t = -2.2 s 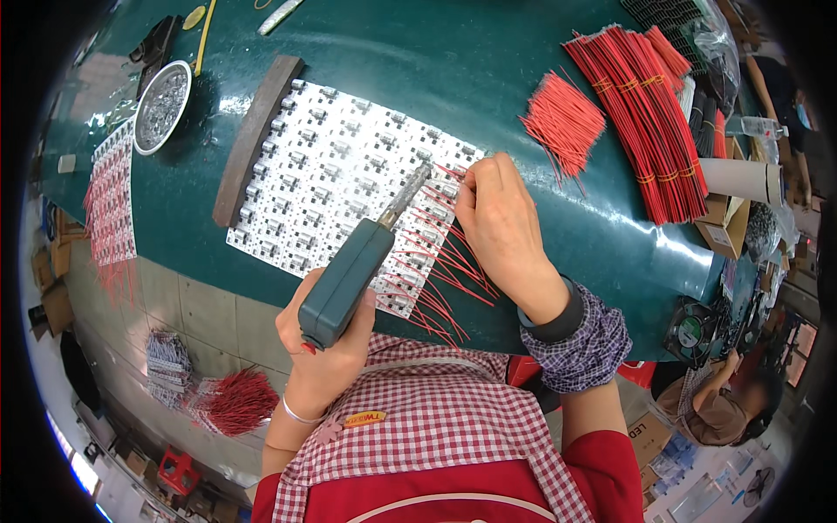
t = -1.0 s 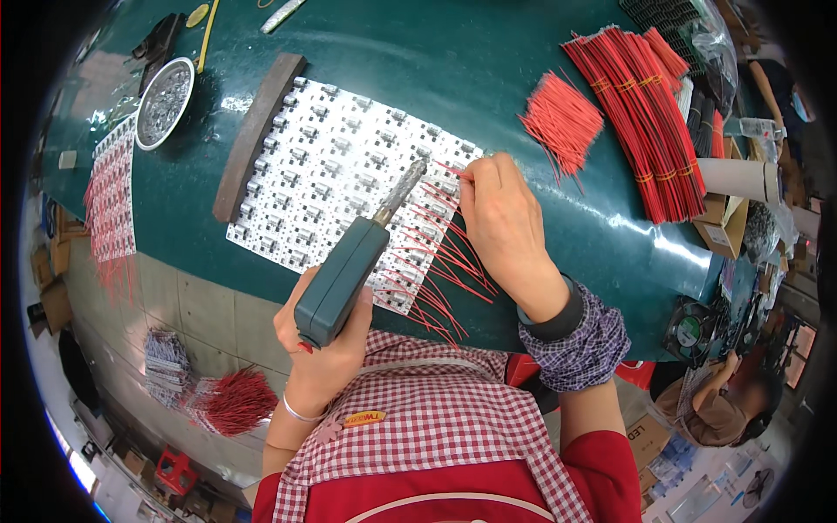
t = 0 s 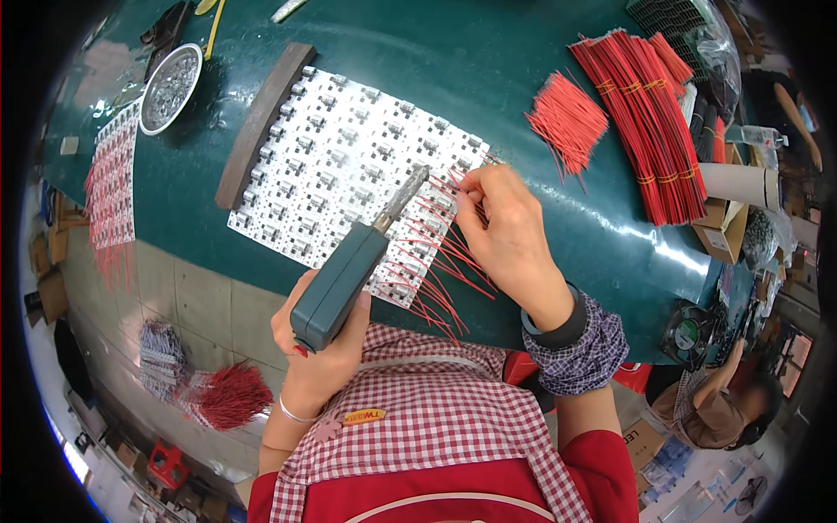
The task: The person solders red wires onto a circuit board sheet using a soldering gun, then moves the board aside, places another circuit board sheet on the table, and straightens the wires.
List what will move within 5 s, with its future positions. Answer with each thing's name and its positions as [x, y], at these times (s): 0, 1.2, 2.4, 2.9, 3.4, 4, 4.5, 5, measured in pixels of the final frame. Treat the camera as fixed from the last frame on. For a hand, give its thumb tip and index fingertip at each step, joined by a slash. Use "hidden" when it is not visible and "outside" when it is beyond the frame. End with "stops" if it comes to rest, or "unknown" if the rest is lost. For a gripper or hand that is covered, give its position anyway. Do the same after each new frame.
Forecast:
dark green soldering gun: [347, 272] [338, 294] [340, 302] [323, 299] [333, 298] [322, 292] [325, 298] [346, 312]
small bunch of red wires: [463, 188] [462, 190] [452, 205] [557, 132] hidden hidden hidden hidden
left hand: [360, 294]/[354, 284] [353, 315]/[345, 303] [353, 321]/[342, 309] [345, 321]/[328, 307] [345, 319]/[332, 306] [341, 312]/[322, 299] [345, 321]/[332, 308] [354, 334]/[343, 321]
right hand: [465, 197]/[472, 186] [465, 200]/[472, 189] [454, 213]/[465, 209] [558, 140]/[567, 135] [495, 177]/[499, 175] [456, 217]/[459, 218] [469, 209]/[476, 205] [437, 231]/[448, 223]

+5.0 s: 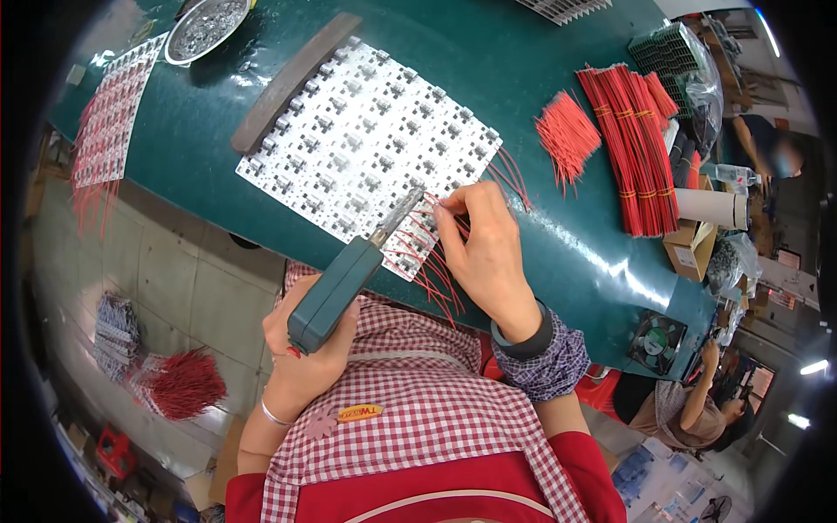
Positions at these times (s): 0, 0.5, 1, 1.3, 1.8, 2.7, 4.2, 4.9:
dark green soldering gun: [344, 281] [346, 280] [344, 284] [344, 286] [336, 289] [331, 301] [322, 319] [324, 318]
small bunch of red wires: [442, 205] [444, 211] [444, 211] [446, 213] [449, 215] [446, 216] [429, 242] [426, 243]
left hand: [349, 306]/[341, 290] [350, 302]/[343, 294] [346, 306]/[340, 295] [346, 307]/[338, 295] [341, 312]/[337, 295] [335, 324]/[330, 311] [329, 339]/[322, 327] [327, 339]/[321, 327]
right hand: [444, 213]/[456, 205] [447, 214]/[455, 211] [447, 215]/[450, 209] [451, 217]/[455, 211] [452, 218]/[457, 212] [454, 222]/[461, 214] [425, 248]/[433, 241] [424, 249]/[433, 243]

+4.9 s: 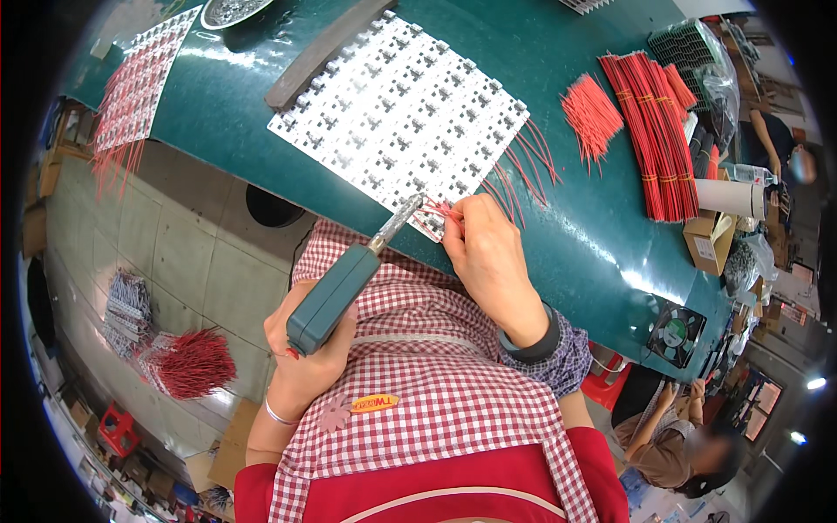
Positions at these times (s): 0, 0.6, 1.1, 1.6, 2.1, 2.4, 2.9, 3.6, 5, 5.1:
dark green soldering gun: [343, 286] [332, 281] [327, 292] [338, 293] [334, 294] [332, 294] [321, 242] [448, 164] [437, 191] [436, 192]
small bunch of red wires: [451, 214] [566, 133] hidden hidden hidden hidden hidden hidden hidden hidden
small bunch of red wires: hidden hidden hidden [448, 214] [435, 224] [472, 216] [582, 131] hidden hidden hidden
left hand: [345, 308]/[340, 294] [343, 307]/[336, 291] [340, 315]/[333, 297] [342, 313]/[336, 299] [340, 313]/[333, 301] [339, 315]/[332, 302] [352, 275]/[337, 248] [450, 197]/[444, 180] [439, 218]/[436, 206] [438, 219]/[435, 206]
right hand: [450, 222]/[459, 215] [569, 143]/[576, 143] [460, 216]/[465, 211] [456, 220]/[463, 212] [445, 230]/[449, 227] [476, 220]/[483, 219] [574, 135]/[583, 130] [527, 138]/[535, 135] [523, 153]/[531, 147] [522, 154]/[530, 149]

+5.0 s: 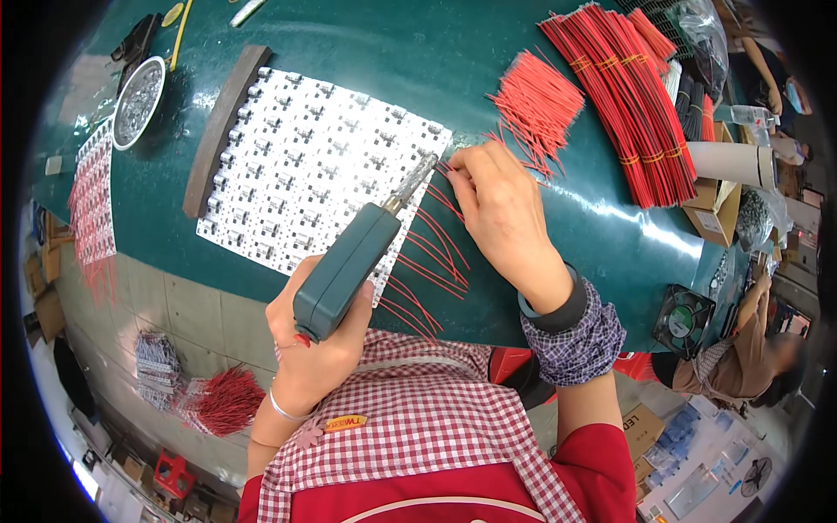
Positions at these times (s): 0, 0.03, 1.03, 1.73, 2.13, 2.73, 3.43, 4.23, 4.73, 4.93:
dark green soldering gun: [356, 256] [355, 257] [347, 269] [348, 281] [347, 285] [332, 307] [337, 309] [335, 314] [324, 316] [325, 321]
small bunch of red wires: [446, 169] [446, 169] [453, 174] [436, 191] [434, 189] [437, 199] [426, 208] [430, 212] [503, 150] hidden
left hand: [363, 283]/[356, 274] [363, 284]/[356, 274] [355, 296]/[349, 284] [353, 308]/[345, 293] [352, 310]/[344, 297] [343, 329]/[340, 318] [343, 332]/[336, 319] [341, 338]/[334, 324] [336, 338]/[330, 326] [334, 342]/[327, 330]
right hand: [458, 172]/[463, 165] [458, 173]/[463, 167] [471, 188]/[467, 175] [438, 201]/[445, 193] [444, 193]/[450, 192] [443, 209]/[452, 207] [433, 212]/[440, 213] [436, 214]/[446, 214] [489, 154]/[497, 144] [431, 226]/[438, 224]

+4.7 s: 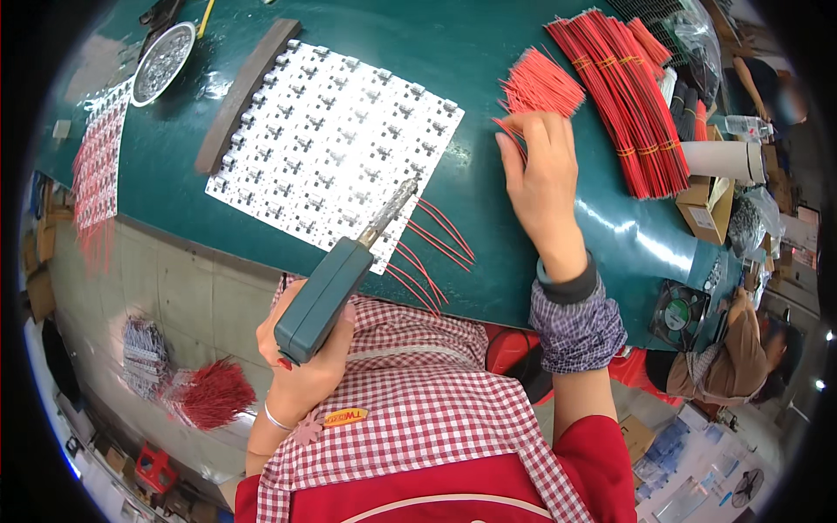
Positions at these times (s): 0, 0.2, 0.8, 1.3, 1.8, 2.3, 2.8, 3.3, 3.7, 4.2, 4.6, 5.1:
dark green soldering gun: [331, 286] [332, 292] [335, 298] [332, 304] [330, 311] [322, 311] [332, 310] [324, 318] [326, 326] [323, 329] [327, 325] [318, 336]
small bunch of red wires: hidden hidden [424, 206] [429, 216] [423, 220] [505, 141] hidden hidden hidden hidden hidden hidden
small bunch of red wires: hidden hidden hidden hidden hidden hidden [421, 220] [419, 234] [413, 235] [414, 240] [412, 236] [409, 252]
left hand: [342, 310]/[337, 296] [339, 315]/[333, 300] [340, 322]/[335, 306] [339, 329]/[332, 310] [336, 335]/[330, 317] [336, 336]/[327, 319] [338, 333]/[331, 316] [335, 339]/[328, 324] [335, 344]/[328, 331] [333, 347]/[326, 333] [334, 344]/[329, 332] [330, 356]/[322, 342]
right hand: [499, 140]/[508, 129] [442, 204]/[450, 200] [433, 210]/[443, 210] [434, 220]/[445, 220] [430, 222]/[438, 223] [506, 153]/[514, 151] [426, 225]/[434, 223] [425, 240]/[433, 237] [418, 239]/[422, 236] [421, 247]/[429, 244] [421, 240]/[426, 236] [417, 258]/[425, 256]

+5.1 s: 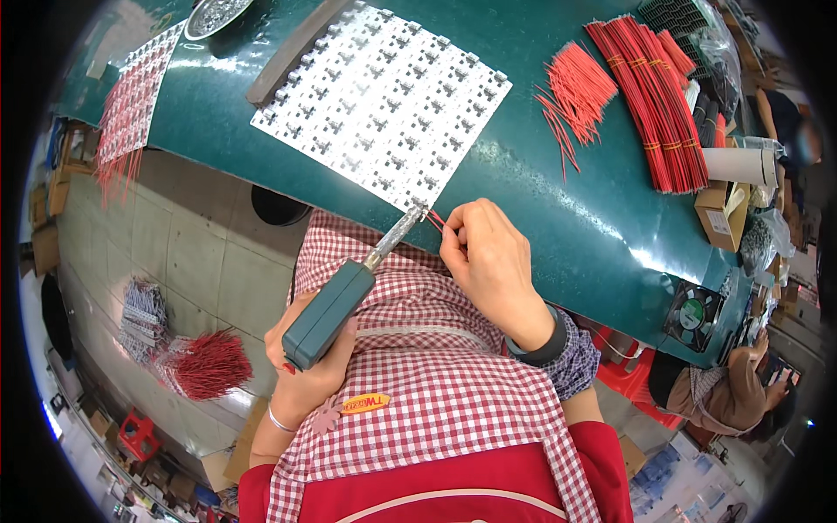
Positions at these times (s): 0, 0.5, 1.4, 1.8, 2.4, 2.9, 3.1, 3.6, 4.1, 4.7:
dark green soldering gun: [337, 302] [341, 301] [292, 306] [175, 243] [200, 235] [253, 277] [326, 296] [142, 189] [172, 47] [183, 58]
small bunch of red wires: [443, 224] [443, 219] [478, 229] [549, 190] [554, 182] hidden hidden hidden hidden hidden
single red wire: hidden hidden [454, 246] [454, 246] [454, 246] [454, 246] [448, 235] [532, 120] [558, 152] hidden
left hand: [347, 325]/[341, 309] [349, 324]/[342, 309] [318, 330]/[302, 304] [214, 259]/[191, 230] [232, 253]/[212, 225] [283, 300]/[265, 274] [332, 316]/[324, 294] [173, 189]/[165, 175] [191, 40]/[191, 41] [198, 94]/[191, 91]
right hand: [450, 232]/[460, 228] [451, 222]/[458, 217] [496, 208]/[503, 208] [557, 158]/[566, 159] [560, 188]/[560, 180] [466, 234]/[474, 225] [456, 241]/[463, 235] [532, 133]/[528, 112] [410, 122]/[394, 93] [414, 118]/[399, 94]

